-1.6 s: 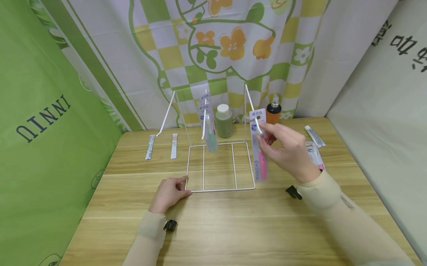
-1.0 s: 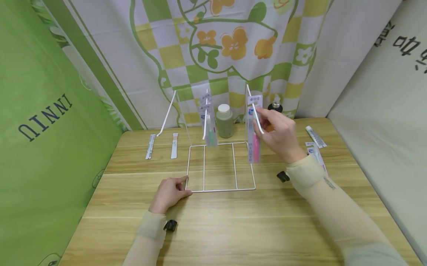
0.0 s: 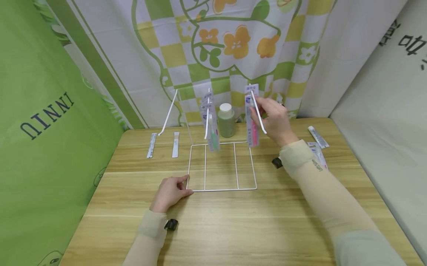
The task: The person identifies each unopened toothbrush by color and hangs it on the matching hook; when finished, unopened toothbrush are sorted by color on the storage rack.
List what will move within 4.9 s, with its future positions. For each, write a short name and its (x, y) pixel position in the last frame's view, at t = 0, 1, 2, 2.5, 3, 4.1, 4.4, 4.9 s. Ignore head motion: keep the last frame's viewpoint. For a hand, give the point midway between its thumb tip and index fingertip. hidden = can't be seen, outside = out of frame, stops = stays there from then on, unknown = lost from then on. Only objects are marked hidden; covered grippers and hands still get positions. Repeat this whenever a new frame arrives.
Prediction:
right hand: (255, 105) (254, 105) (274, 118) (293, 127) (308, 140) (317, 151) stops

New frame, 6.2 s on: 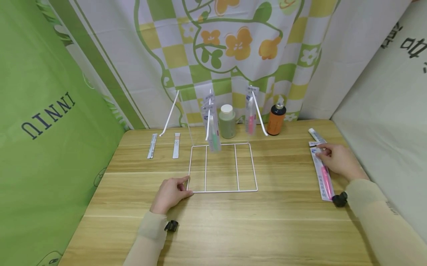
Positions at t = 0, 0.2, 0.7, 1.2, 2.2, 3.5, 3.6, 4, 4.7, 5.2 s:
packaged pink toothbrush: (322, 171) (321, 171) (318, 168) (308, 160) (287, 160) (274, 165) (274, 164) (270, 155) (262, 140) (259, 128)
right hand: (317, 151) (318, 150) (315, 145) (305, 136) (285, 139) (274, 149) (274, 147) (269, 139) (264, 124) (263, 112)

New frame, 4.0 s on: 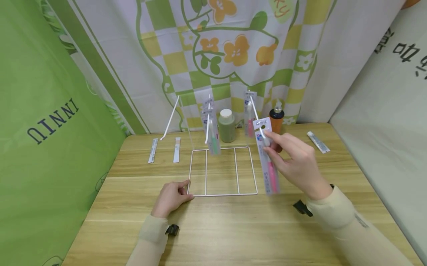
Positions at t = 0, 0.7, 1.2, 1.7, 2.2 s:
packaged pink toothbrush: (268, 157) (260, 142) (257, 131) (255, 126) (255, 125)
right hand: (267, 141) (262, 126) (261, 116) (258, 112) (257, 113)

